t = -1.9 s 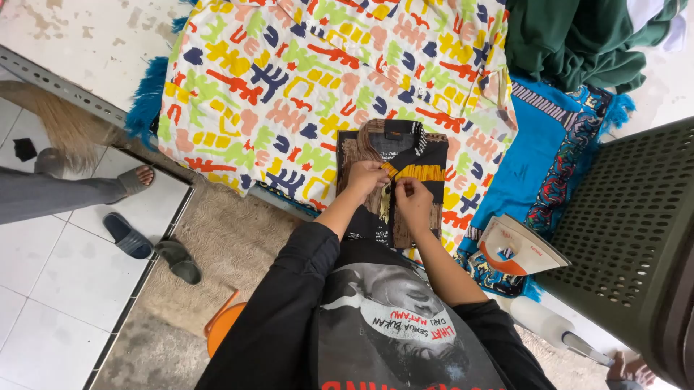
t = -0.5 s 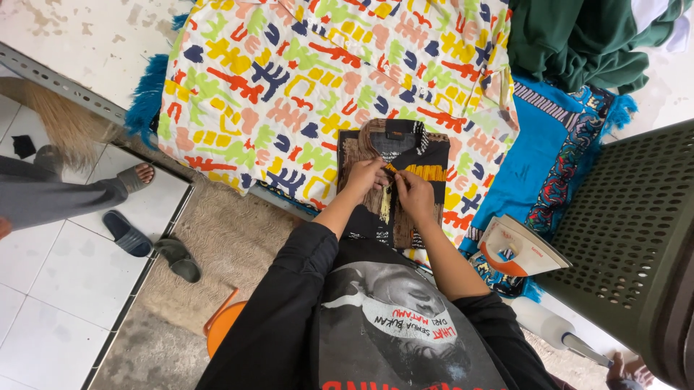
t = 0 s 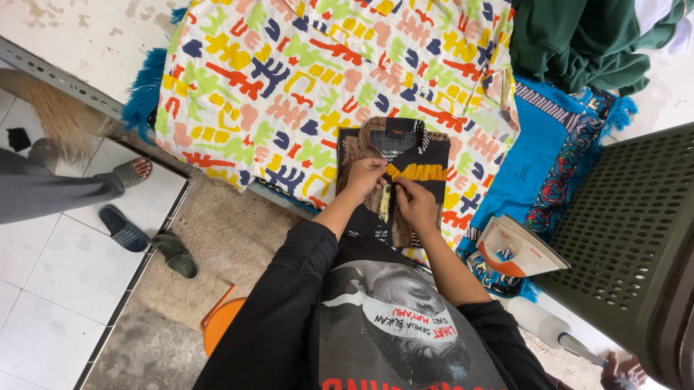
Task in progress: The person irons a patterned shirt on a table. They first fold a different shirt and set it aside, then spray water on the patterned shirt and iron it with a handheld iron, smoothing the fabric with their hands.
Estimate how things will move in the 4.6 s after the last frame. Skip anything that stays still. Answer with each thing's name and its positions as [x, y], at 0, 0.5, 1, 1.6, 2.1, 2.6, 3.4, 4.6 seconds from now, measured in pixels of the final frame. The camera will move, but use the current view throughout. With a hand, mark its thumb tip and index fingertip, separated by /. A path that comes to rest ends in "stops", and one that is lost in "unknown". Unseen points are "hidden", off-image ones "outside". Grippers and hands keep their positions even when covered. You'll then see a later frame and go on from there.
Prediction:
left hand: [384, 168]/[385, 163] [383, 167]/[384, 163] [371, 173]/[376, 161] [368, 170]/[371, 160] [346, 213]/[335, 200] [348, 218]/[338, 201] [343, 218]/[336, 199] [342, 218]/[333, 199]
right hand: [399, 182]/[396, 179] [392, 186]/[394, 174] [407, 180]/[403, 176] [408, 189]/[408, 181] [430, 220]/[446, 209] [397, 177]/[392, 173] [409, 187]/[406, 178] [403, 194]/[395, 175]

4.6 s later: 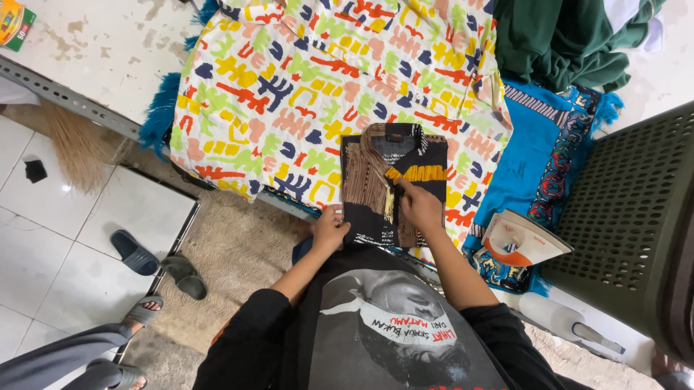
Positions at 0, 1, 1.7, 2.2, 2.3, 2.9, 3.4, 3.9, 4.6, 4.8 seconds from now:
left hand: [348, 224]/[339, 206] [383, 181]/[381, 179] [385, 174]/[378, 176] [382, 171]/[379, 174] [383, 172]/[379, 174] [382, 176]/[379, 174] [382, 176]/[378, 175] [382, 176]/[379, 174] [381, 175]/[382, 175] [373, 178]/[375, 175]
right hand: [406, 195]/[397, 178] [410, 174]/[407, 178] [405, 177]/[413, 171] [409, 176]/[416, 169] [409, 176]/[416, 168] [411, 175]/[415, 169] [412, 178]/[417, 170] [412, 177]/[417, 169] [410, 178]/[415, 170] [415, 181]/[416, 172]

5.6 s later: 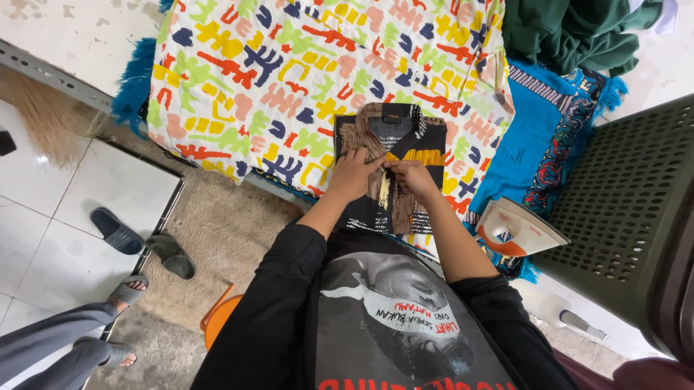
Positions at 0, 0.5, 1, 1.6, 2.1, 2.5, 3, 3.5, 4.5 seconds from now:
folded black, brown and yellow shirt: [388, 170] [388, 171] [389, 173] [389, 171] [390, 174] [387, 173] [388, 176] [389, 173] [378, 182]
left hand: [364, 171]/[384, 159] [365, 171]/[383, 160] [366, 172]/[383, 162] [365, 171]/[382, 161] [360, 165]/[366, 150] [347, 178]/[331, 169] [362, 175]/[344, 169] [370, 193]/[353, 187] [348, 190]/[343, 183]
right hand: [395, 168]/[387, 164] [399, 171]/[387, 166] [399, 176]/[388, 171] [395, 169]/[386, 163] [402, 137]/[413, 150] [433, 190]/[436, 191] [442, 137]/[437, 152] [428, 194]/[432, 200] [406, 213]/[412, 222]

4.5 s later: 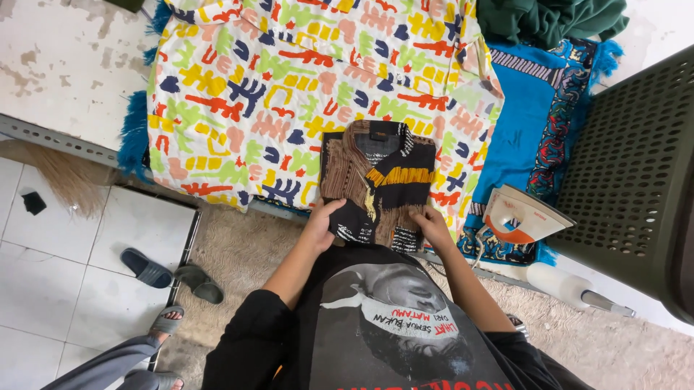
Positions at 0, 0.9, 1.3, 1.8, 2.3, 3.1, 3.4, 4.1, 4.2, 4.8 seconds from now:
folded black, brown and yellow shirt: [377, 186] [377, 189] [372, 189] [276, 141] [20, 34] [55, 42] [180, 78] stops
white shirt with colorful pattern: [321, 91] [321, 91] [321, 91] [321, 91] [321, 91] [321, 91] [321, 91] [324, 76] [324, 82] [331, 82]
left hand: [346, 201]/[342, 193] [333, 215]/[332, 206] [315, 209]/[316, 186] [193, 167]/[192, 137] outside [32, 88]/[39, 101] [4, 85]/outside [182, 156]/[142, 137] [183, 162]/[137, 155] [151, 182]/[141, 176]
right hand: [410, 213]/[417, 221] [416, 209]/[417, 196] [407, 204]/[410, 185] [294, 143]/[296, 122] [77, 48]/[86, 24] [192, 138]/[187, 126] [240, 147]/[237, 134] [393, 203]/[411, 194] [418, 218]/[444, 210] [434, 233]/[461, 228]

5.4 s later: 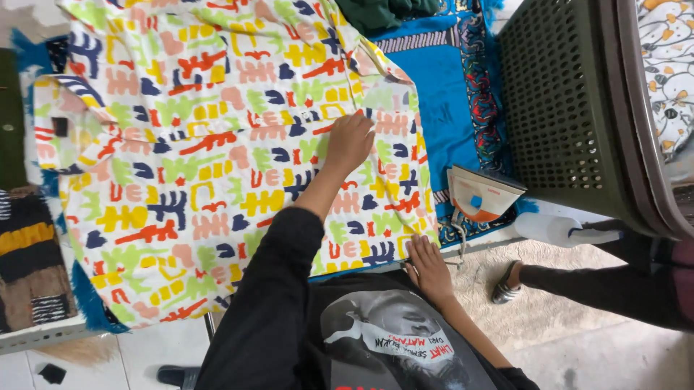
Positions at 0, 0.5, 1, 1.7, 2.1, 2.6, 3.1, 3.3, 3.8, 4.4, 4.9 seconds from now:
left hand: [372, 134]/[372, 124] [412, 111]/[408, 102] [411, 98]/[411, 97] [407, 119]/[424, 96] [406, 108]/[411, 95] [415, 116]/[410, 101] [416, 103]/[414, 98] [417, 106]/[413, 98] [425, 127]/[419, 113] [422, 180]/[432, 160] [346, 231]/[341, 206]
right hand: [404, 262]/[406, 240] [433, 246]/[439, 243] [440, 247]/[441, 248] [443, 249]/[443, 251] [445, 251]/[442, 248] [444, 249]/[444, 249] [446, 248]/[443, 249] [446, 247]/[444, 250] [421, 242]/[429, 235] [406, 237]/[421, 213] [508, 257]/[554, 265]

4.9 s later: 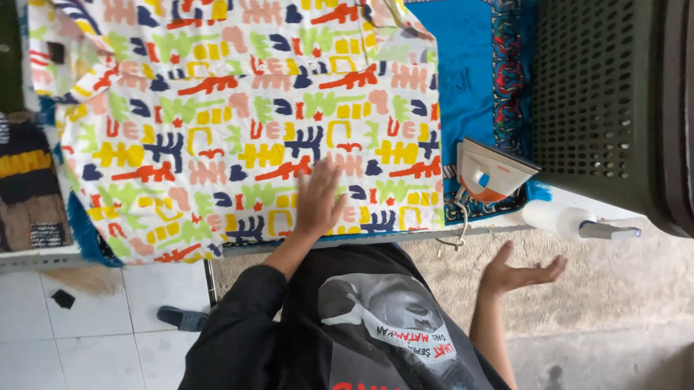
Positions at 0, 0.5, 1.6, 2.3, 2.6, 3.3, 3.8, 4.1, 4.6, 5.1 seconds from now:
white shirt with colorful pattern: [249, 108] [249, 108] [249, 108] [266, 105] [264, 104] [272, 99] [239, 100] [247, 100] [245, 102] [201, 104]
white spray bottle: [568, 222] [577, 219] [313, 272] [261, 278] [236, 280] [222, 283] [226, 272] [212, 271] [240, 273] [271, 280]
left hand: [346, 192]/[343, 164] [228, 260]/[206, 245] [144, 237]/[126, 219] [97, 211]/[89, 205] [95, 203]/[93, 199] [83, 111]/[74, 112] [50, 116]/[23, 110] [122, 121]/[107, 110] [125, 113]/[123, 111] [96, 135]/[106, 135]
right hand: [513, 241]/[562, 255] [585, 201]/[623, 225] [297, 275]/[295, 251] [240, 281]/[242, 270] [214, 284]/[212, 275] [202, 284]/[200, 275] [209, 270]/[214, 261] [184, 282]/[201, 255] [223, 268]/[227, 260] [255, 274]/[260, 266]

